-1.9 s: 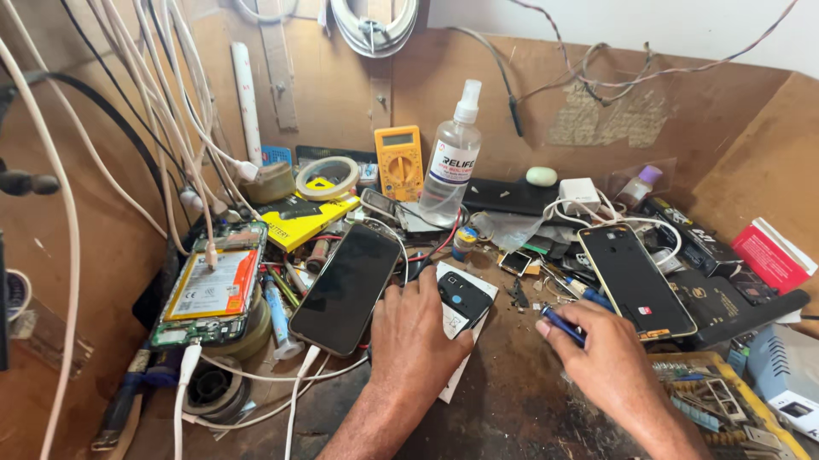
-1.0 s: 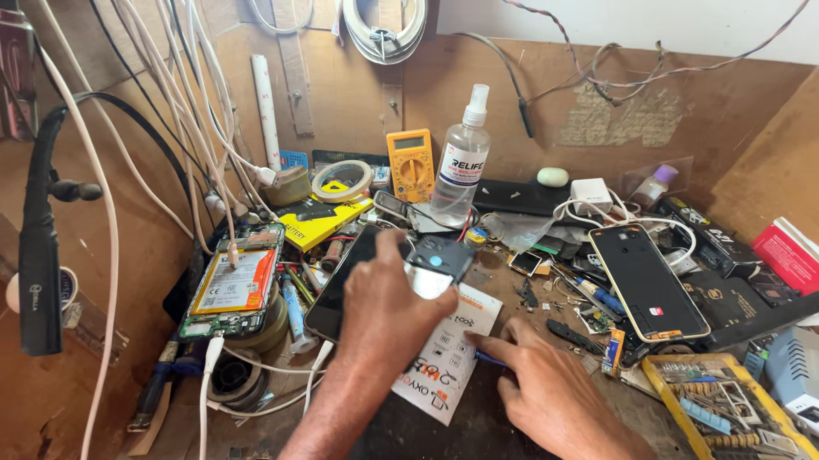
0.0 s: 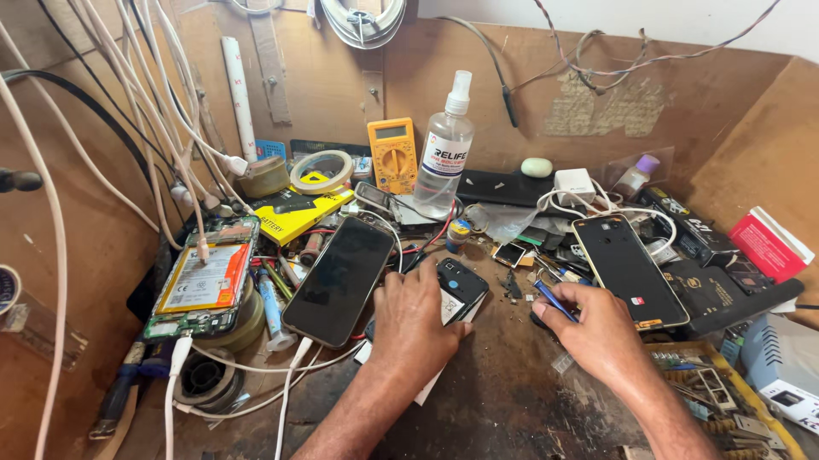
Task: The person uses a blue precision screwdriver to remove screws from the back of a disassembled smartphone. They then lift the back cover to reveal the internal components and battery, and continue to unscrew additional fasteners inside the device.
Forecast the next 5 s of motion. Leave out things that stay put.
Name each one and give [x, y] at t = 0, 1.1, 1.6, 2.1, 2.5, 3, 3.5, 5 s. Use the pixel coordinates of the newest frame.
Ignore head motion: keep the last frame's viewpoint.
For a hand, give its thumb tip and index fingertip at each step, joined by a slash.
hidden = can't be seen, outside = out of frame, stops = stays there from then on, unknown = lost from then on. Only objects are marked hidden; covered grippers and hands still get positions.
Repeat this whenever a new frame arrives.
blue precision screwdriver: [555, 303] [526, 270] [495, 264] [483, 276] [485, 269] [493, 254] [505, 252] [494, 246]
right hand: [537, 308]/[546, 305] [509, 281]/[512, 282] [477, 274]/[477, 277] [471, 288]/[472, 276] [467, 277]/[476, 275] [475, 259]/[481, 260] [487, 260]/[489, 267] [481, 254]/[483, 257]

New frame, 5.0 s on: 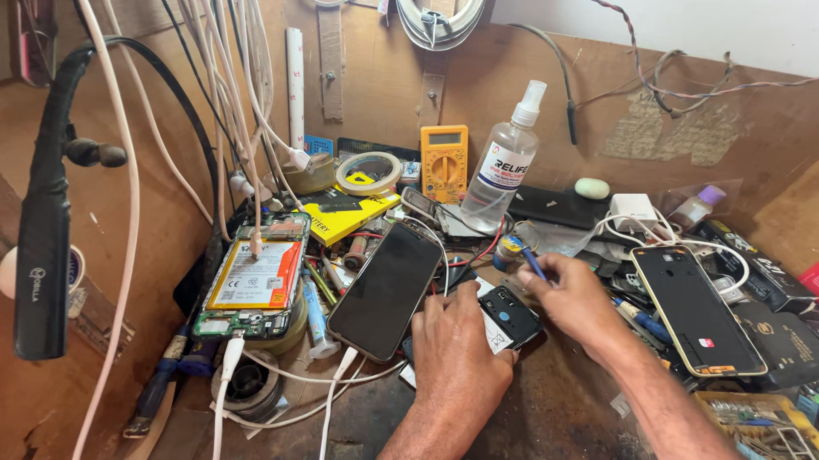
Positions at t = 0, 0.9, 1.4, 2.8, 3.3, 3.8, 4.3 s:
blue precision screwdriver: [535, 266] [542, 257] [543, 260] [527, 244] stops
left hand: [510, 358]/[474, 288] [512, 356]/[500, 307] stops
right hand: [521, 273]/[521, 277] [538, 252]/[554, 226] [541, 255]/[557, 228] [507, 246]/[530, 223] [509, 246]/[534, 221] [508, 250]/[527, 225] [504, 248]/[528, 227]

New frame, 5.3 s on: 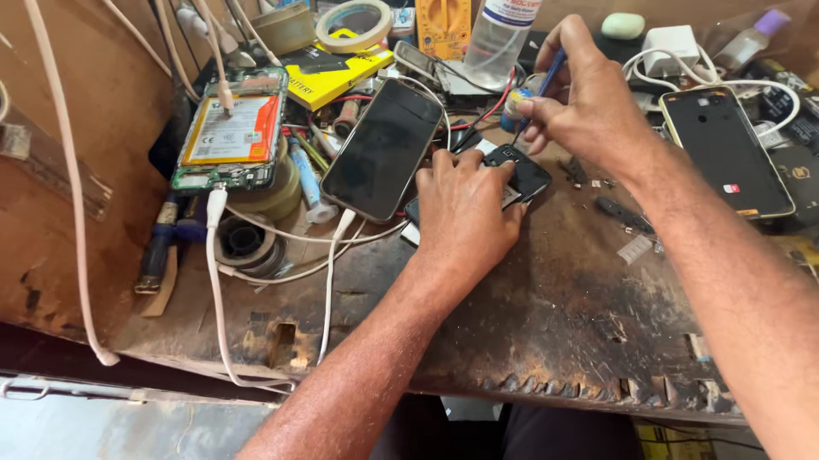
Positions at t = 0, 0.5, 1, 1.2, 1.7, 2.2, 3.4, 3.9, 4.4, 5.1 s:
black smartphone with exposed white battery: [504, 185] [505, 187] [496, 182] [492, 153] [504, 121] [495, 163] [482, 209] [473, 215] [465, 221] [466, 221]
blue precision screwdriver: [540, 92] [534, 87] [574, 67] [647, 107] [545, 189] [546, 205] [632, 188] [645, 168] [653, 164] [645, 178]
left hand: [518, 209]/[508, 167] [517, 211]/[507, 167] [512, 206]/[494, 138] [515, 177]/[480, 93] [535, 113]/[460, 82] [512, 105]/[487, 121] [507, 162]/[507, 142] [500, 166]/[491, 149] [492, 172]/[474, 152] [494, 171]/[472, 148]
right hand: [520, 99]/[543, 65] [514, 97]/[534, 67] [555, 71]/[584, 25] [633, 76]/[644, 70] [493, 189]/[499, 201] [508, 214]/[502, 201] [611, 198]/[622, 193] [623, 180]/[631, 178] [628, 175]/[633, 174] [616, 194]/[628, 189]

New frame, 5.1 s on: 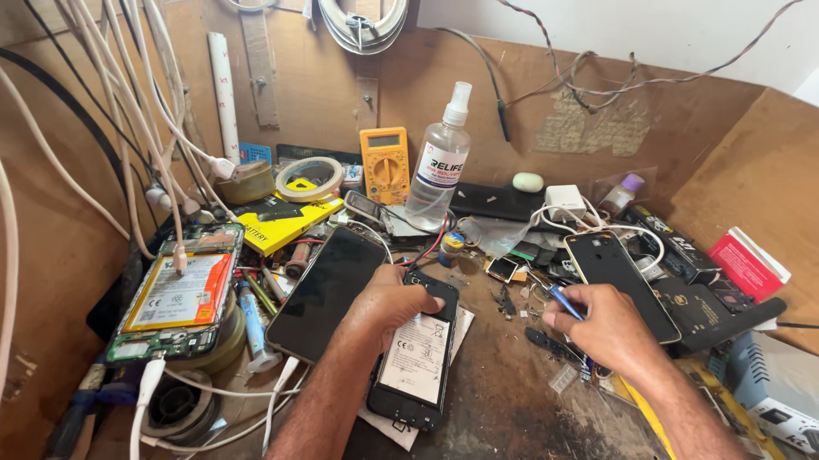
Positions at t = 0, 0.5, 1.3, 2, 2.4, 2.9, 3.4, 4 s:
blue precision screwdriver: [567, 304] [579, 300] [607, 280] [578, 301] [588, 321] [580, 328] [551, 317] [526, 317]
small black plastic cover strip: [550, 344] [563, 332] [585, 311] [545, 316] [538, 313] [538, 313] [538, 313] hidden
right hand: [546, 319]/[555, 313] [551, 322]/[562, 320] [584, 296]/[583, 296] [561, 317]/[565, 313] [569, 341]/[581, 333] [558, 347]/[571, 340] [526, 330]/[539, 324] [511, 322]/[525, 320]

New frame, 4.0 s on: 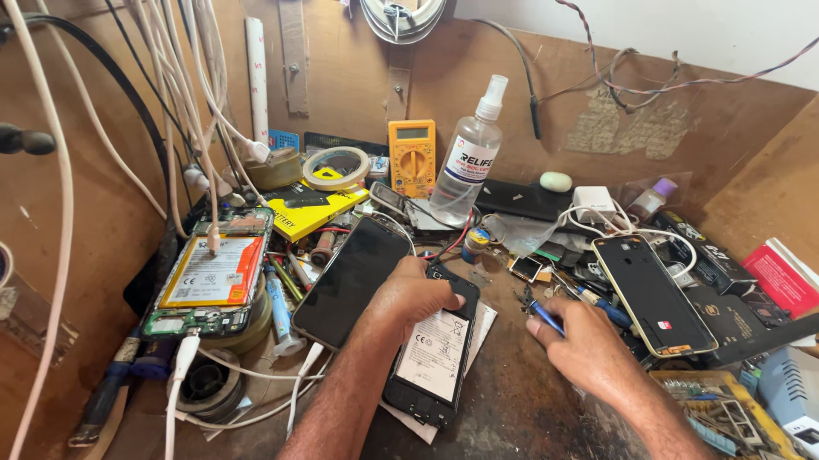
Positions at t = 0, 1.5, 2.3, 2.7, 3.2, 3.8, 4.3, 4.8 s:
black smartphone with exposed white battery: [433, 346] [435, 346] [437, 346] [437, 346] [449, 343] [454, 340] stops
blue precision screwdriver: [546, 318] [547, 323] [555, 323] [542, 330] [547, 298] [524, 273] [515, 267] [517, 267]
left hand: [458, 300]/[446, 278] [459, 301]/[445, 275] [462, 300]/[450, 278] [461, 300]/[454, 278] [472, 292]/[468, 276] [474, 291]/[470, 272] stops
right hand: [531, 322]/[544, 321] [523, 330]/[540, 329] [530, 329]/[540, 328] [512, 337]/[529, 333] [527, 301]/[528, 304] [504, 275]/[498, 281] [495, 271]/[490, 274] [495, 272]/[492, 276]

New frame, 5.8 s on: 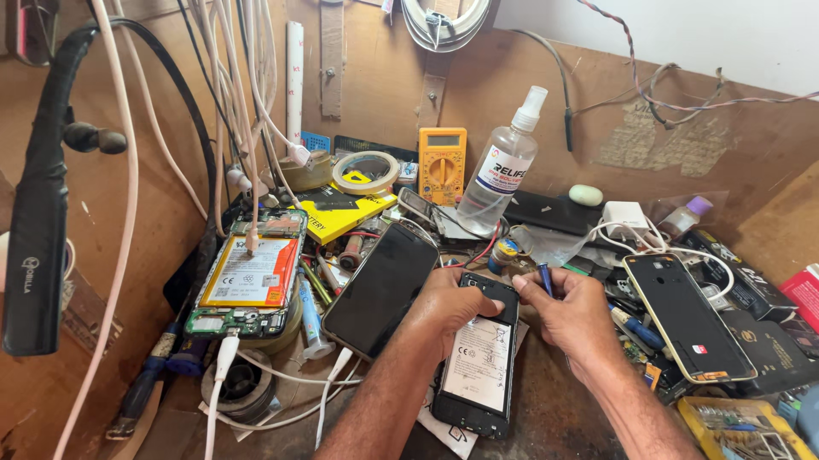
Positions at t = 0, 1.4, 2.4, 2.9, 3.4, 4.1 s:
blue precision screwdriver: [546, 281] [576, 263] [559, 276] [557, 275] [547, 269] [545, 265]
right hand: [519, 281]/[519, 290] [572, 257]/[567, 252] [560, 273]/[577, 241] [556, 271]/[573, 242] [536, 271]/[551, 252] [529, 265]/[545, 245]

